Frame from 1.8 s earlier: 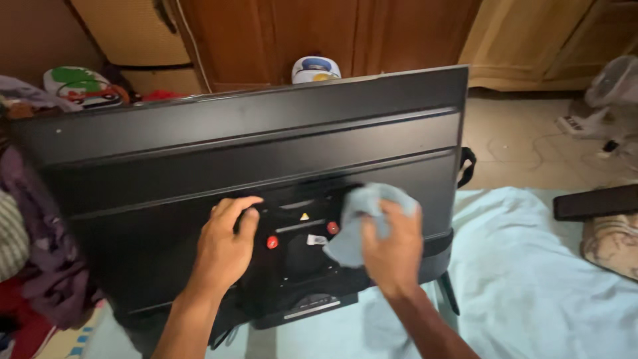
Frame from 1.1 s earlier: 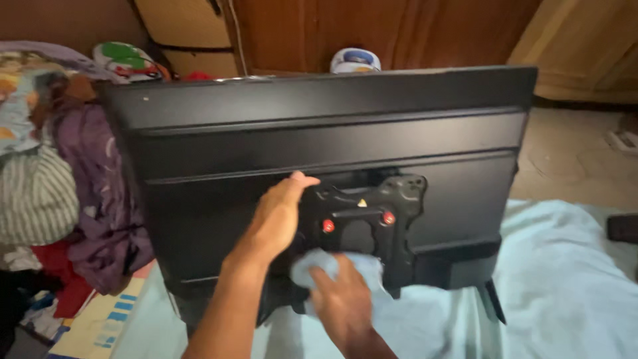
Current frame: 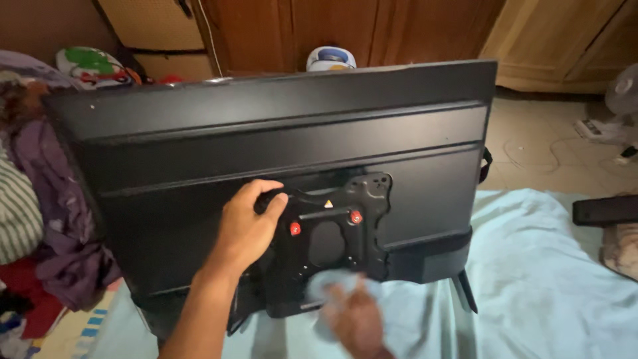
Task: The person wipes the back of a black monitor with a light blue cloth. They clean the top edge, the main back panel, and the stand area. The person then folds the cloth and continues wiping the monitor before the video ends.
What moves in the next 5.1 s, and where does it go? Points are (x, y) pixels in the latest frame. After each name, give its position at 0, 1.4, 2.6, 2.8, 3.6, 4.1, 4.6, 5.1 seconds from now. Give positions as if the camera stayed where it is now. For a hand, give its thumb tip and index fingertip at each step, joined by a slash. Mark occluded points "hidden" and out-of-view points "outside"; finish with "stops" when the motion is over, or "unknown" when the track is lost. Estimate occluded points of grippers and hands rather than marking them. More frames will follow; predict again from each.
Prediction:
light blue cloth: (337, 287) (408, 220) (377, 201) (402, 197) (434, 216) (362, 244) (413, 248) (424, 231)
black monitor: (289, 191) (267, 192) (297, 179) (298, 173) (305, 171) (304, 171) (305, 170) (299, 167)
left hand: (283, 198)/(278, 187) (279, 207)/(246, 202) (358, 202)/(341, 183) (353, 205)/(332, 188) (352, 211)/(332, 192) (353, 209)/(333, 192) (348, 217)/(330, 200) (350, 214)/(335, 193)
right hand: (330, 309)/(327, 286) (411, 220)/(424, 202) (367, 206)/(366, 183) (403, 193)/(407, 173) (460, 198)/(460, 195) (360, 250)/(366, 231) (441, 226)/(444, 228) (450, 210)/(459, 203)

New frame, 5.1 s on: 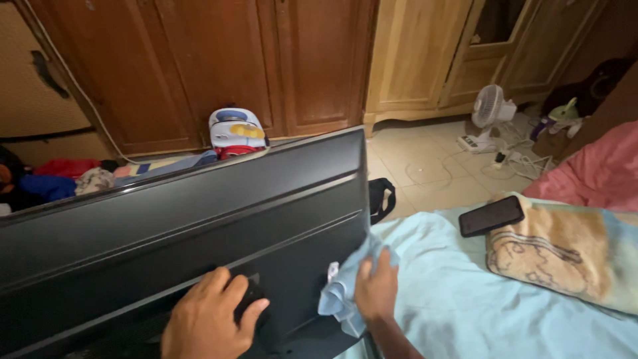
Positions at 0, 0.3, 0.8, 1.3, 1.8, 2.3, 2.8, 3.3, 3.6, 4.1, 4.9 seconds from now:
light blue cloth: (351, 282) (312, 252) (266, 224) (249, 264) (220, 310) outside outside (162, 357) (189, 358) outside outside
black monitor: (194, 267) (173, 273) (109, 304) (126, 328) (126, 328) (152, 323) (132, 325) (130, 326) (125, 336) (116, 349) outside
left hand: (262, 300)/(245, 279) (264, 301)/(246, 279) (244, 277)/(235, 252) (244, 307)/(182, 251) (198, 295)/(186, 273) outside/(92, 330) outside (148, 337)/(106, 323) (185, 340)/(153, 326) outside/(16, 341) (100, 358)/(72, 332)
right hand: (370, 255)/(376, 245) (319, 245)/(326, 227) (267, 223)/(278, 200) (267, 257)/(272, 231) (278, 264)/(290, 230) (234, 343)/(211, 306) (211, 323)/(200, 282) (228, 302)/(203, 279) (216, 311)/(202, 280) (201, 322)/(205, 278) (183, 322)/(189, 276)

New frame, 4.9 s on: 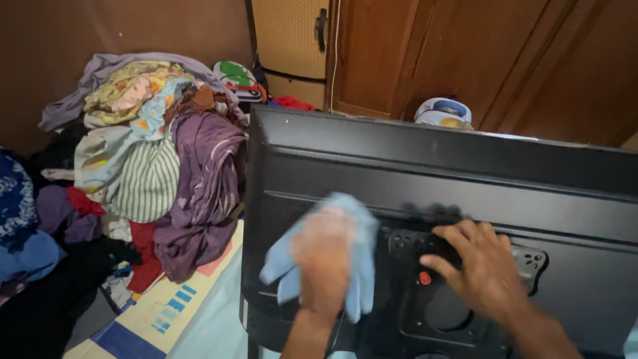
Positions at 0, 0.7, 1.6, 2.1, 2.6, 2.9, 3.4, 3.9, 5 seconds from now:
light blue cloth: (329, 251) (329, 258) (300, 244) (300, 245) (323, 249) (341, 257) (313, 293) (305, 293) (299, 228)
black monitor: (437, 244) (452, 243) (454, 236) (451, 243) (467, 245) (466, 240) (469, 241) (460, 237) (460, 237)
left hand: (350, 248)/(353, 219) (363, 260)/(371, 231) (303, 232)/(296, 208) (308, 231)/(296, 208) (335, 242)/(332, 217) (374, 252)/(381, 229) (338, 298)/(360, 284) (331, 301)/(347, 287) (298, 222)/(277, 205)
right hand: (424, 263)/(437, 230) (412, 251)/(425, 238) (415, 239)/(424, 233) (413, 241)/(422, 233) (414, 243)/(418, 230) (415, 240)/(419, 228) (413, 241)/(417, 230) (412, 245)/(416, 232) (412, 239)/(417, 227)

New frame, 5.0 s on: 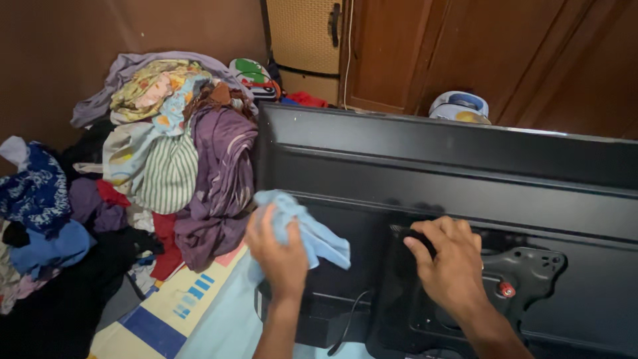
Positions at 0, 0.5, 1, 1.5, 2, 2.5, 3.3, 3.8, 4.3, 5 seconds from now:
light blue cloth: (297, 229) (325, 294) (313, 291) (326, 289) (330, 289) (326, 285) (334, 284) (340, 274) (320, 295) (303, 283)
black monitor: (449, 239) (446, 239) (451, 236) (456, 238) (458, 240) (462, 237) (462, 235) (462, 232) (460, 233) (453, 229)
left hand: (296, 224)/(275, 207) (355, 294)/(366, 280) (337, 296)/(342, 270) (355, 293)/(359, 269) (364, 299)/(367, 272) (356, 286)/(354, 261) (366, 291)/(373, 269) (371, 280)/(375, 258) (349, 299)/(357, 276) (303, 271)/(285, 259)

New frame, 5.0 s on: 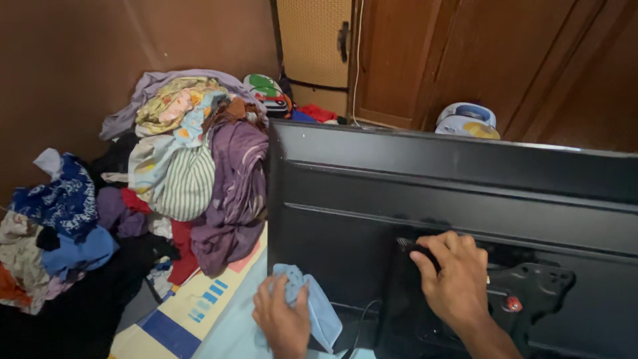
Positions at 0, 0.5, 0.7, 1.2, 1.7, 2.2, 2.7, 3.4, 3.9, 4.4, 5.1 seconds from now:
light blue cloth: (304, 304) (306, 283) (286, 276) (338, 251) (306, 240) (393, 213) (385, 203) (397, 188) (507, 215) (494, 221) (484, 231)
black monitor: (454, 251) (449, 248) (448, 251) (449, 254) (458, 253) (462, 249) (478, 242) (468, 246) (443, 265) stops
left hand: (304, 291)/(286, 280) (300, 274)/(280, 266) (268, 261)/(256, 262) (371, 246)/(367, 222) (315, 233)/(309, 212) (440, 225)/(453, 207) (436, 212)/(451, 183) (448, 166)/(436, 145) (498, 213)/(490, 159) (436, 190)/(432, 192) (501, 214)/(498, 178)
right hand: (415, 252)/(419, 241) (413, 254)/(418, 243) (410, 257)/(415, 246) (413, 260)/(417, 247) (409, 261)/(416, 251) (402, 285)/(411, 257) (476, 248)/(478, 233) (523, 200)/(529, 152) (526, 203)/(550, 165) (530, 217)/(563, 191) (485, 256)/(475, 225)

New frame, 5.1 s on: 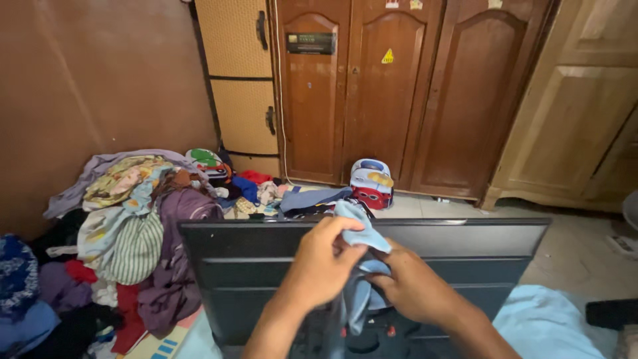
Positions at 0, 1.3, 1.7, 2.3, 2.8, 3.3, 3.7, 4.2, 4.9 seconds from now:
light blue cloth: (361, 259) (380, 260) (383, 293) (394, 288) (421, 291) (387, 304) (392, 292) (422, 259) (424, 256)
left hand: (363, 247)/(359, 223) (385, 281)/(375, 257) (352, 253)/(372, 248) (391, 245)/(398, 230) (334, 337)/(332, 329) (373, 245)/(369, 261) (360, 245)/(362, 236) (375, 241)/(360, 216) (331, 222)/(320, 202)
right hand: (368, 277)/(360, 256) (383, 236)/(366, 249) (408, 241)/(391, 239) (410, 236)/(415, 182) (462, 209)/(464, 212) (386, 251)/(391, 258) (391, 268)/(388, 264) (469, 229)/(464, 219) (394, 241)/(410, 217)

